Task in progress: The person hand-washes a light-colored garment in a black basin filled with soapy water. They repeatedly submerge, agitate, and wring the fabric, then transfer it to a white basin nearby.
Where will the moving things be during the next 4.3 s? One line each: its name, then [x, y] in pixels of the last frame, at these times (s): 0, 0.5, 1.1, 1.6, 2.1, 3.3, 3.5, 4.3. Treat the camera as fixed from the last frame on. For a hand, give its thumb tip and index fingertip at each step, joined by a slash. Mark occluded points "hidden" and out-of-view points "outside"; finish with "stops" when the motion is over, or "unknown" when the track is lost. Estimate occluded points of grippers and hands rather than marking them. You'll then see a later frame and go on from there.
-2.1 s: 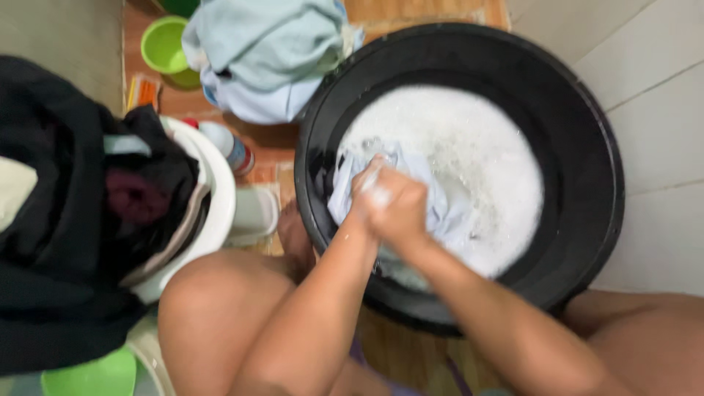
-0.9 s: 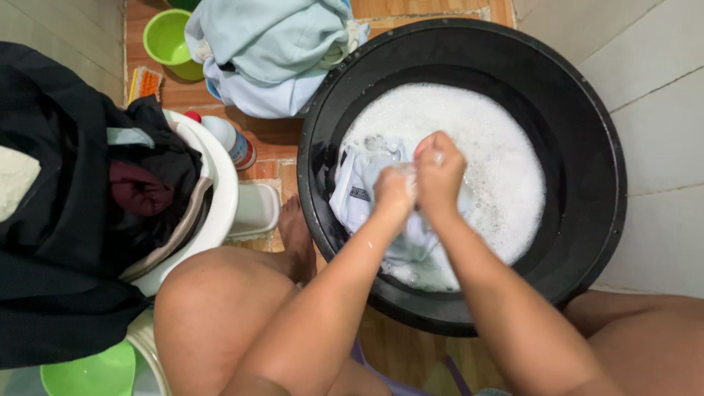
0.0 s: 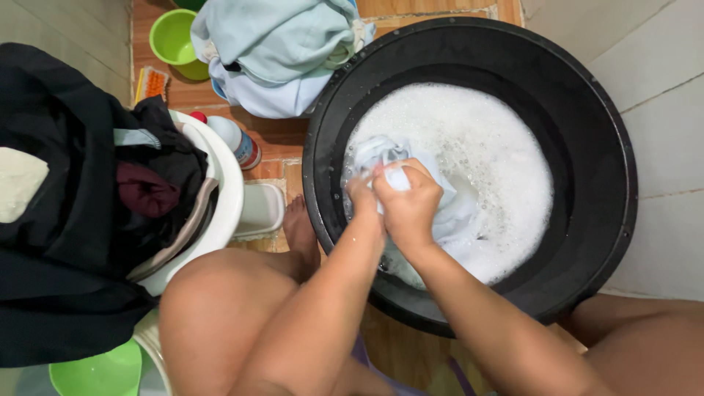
pale blue garment: [424, 198] [407, 216] [429, 162] [412, 173] [400, 196] [413, 187] [409, 195] [415, 137]
left hand: [380, 167]/[381, 161] [423, 163]/[411, 151] [349, 113]/[336, 115] [433, 163]/[433, 128] [412, 179]/[406, 162] [407, 170]/[395, 144] [392, 187]/[393, 159] [392, 116]/[411, 113]
right hand: [381, 173]/[390, 167] [426, 156]/[424, 153] [524, 125]/[512, 130] [441, 167]/[459, 133] [434, 202]/[439, 196] [420, 166]/[434, 140] [417, 183]/[427, 163] [401, 131]/[418, 123]

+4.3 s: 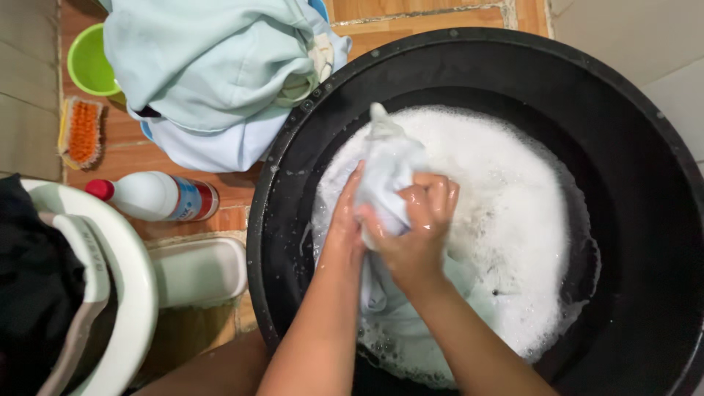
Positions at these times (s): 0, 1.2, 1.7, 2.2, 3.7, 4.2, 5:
pale blue garment: [391, 198] [395, 249] [398, 217] [410, 199] [399, 200] [401, 221] [458, 171]
left hand: [362, 161]/[389, 152] [382, 200]/[388, 209] [360, 188]/[384, 180] [390, 200]/[370, 163] [411, 221]/[392, 211] [398, 253]/[363, 206] [355, 138]/[352, 114]
right hand: [364, 206]/[390, 191] [406, 188]/[400, 189] [371, 232]/[387, 204] [438, 218]/[463, 187] [439, 175]/[454, 166] [419, 213]/[414, 195] [594, 157]/[559, 142]

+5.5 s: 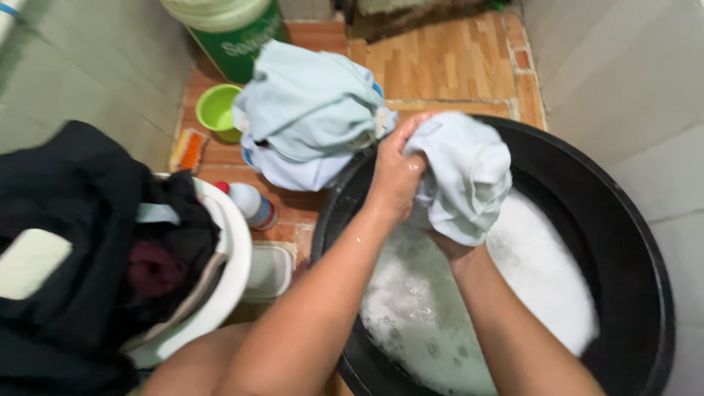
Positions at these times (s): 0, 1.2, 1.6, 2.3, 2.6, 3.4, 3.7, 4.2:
pale blue garment: [462, 176] [304, 79] [297, 102] stops
small cream printed garment: hidden hidden hidden [430, 283] [434, 254] [390, 238] [336, 214] [309, 163]
left hand: [428, 152]/[438, 116] [301, 100]/[286, 70] [395, 162]/[398, 147] [415, 249]/[420, 248] [418, 227]/[433, 228] [385, 221]/[383, 207] [342, 202]/[340, 198] [313, 169]/[315, 163]
right hand: [470, 175]/[438, 169] [346, 93]/[351, 70] [437, 189]/[446, 171] [441, 263]/[436, 266] [429, 256]/[446, 243] [413, 239]/[414, 235] [291, 166]/[297, 160] [53, 281]/outside

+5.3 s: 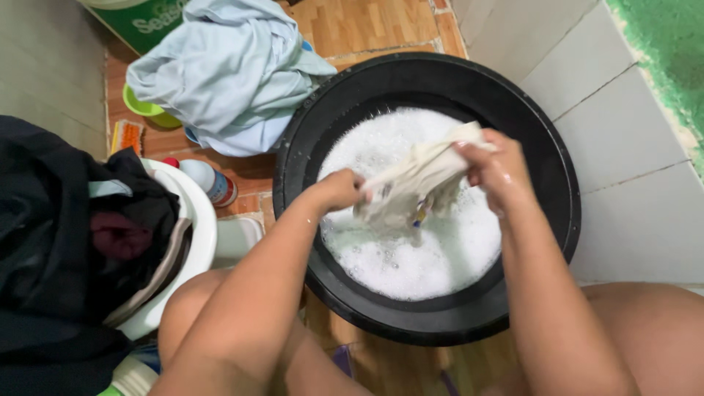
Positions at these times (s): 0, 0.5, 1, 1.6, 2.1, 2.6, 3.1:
small cream printed garment: [418, 181] [432, 181] [423, 174] [421, 195] [416, 183] [416, 198] [413, 172]
left hand: [373, 197]/[370, 187] [374, 191]/[371, 185] [376, 151]/[384, 152] [438, 161]/[438, 169] [414, 141]/[426, 147] [425, 194]/[419, 198] [413, 167]/[417, 184]
right hand: [458, 146]/[458, 146] [485, 151]/[482, 162] [475, 151]/[466, 156] [447, 168]/[442, 167] [450, 164]/[450, 173] [451, 149]/[449, 149] [438, 165]/[420, 166]

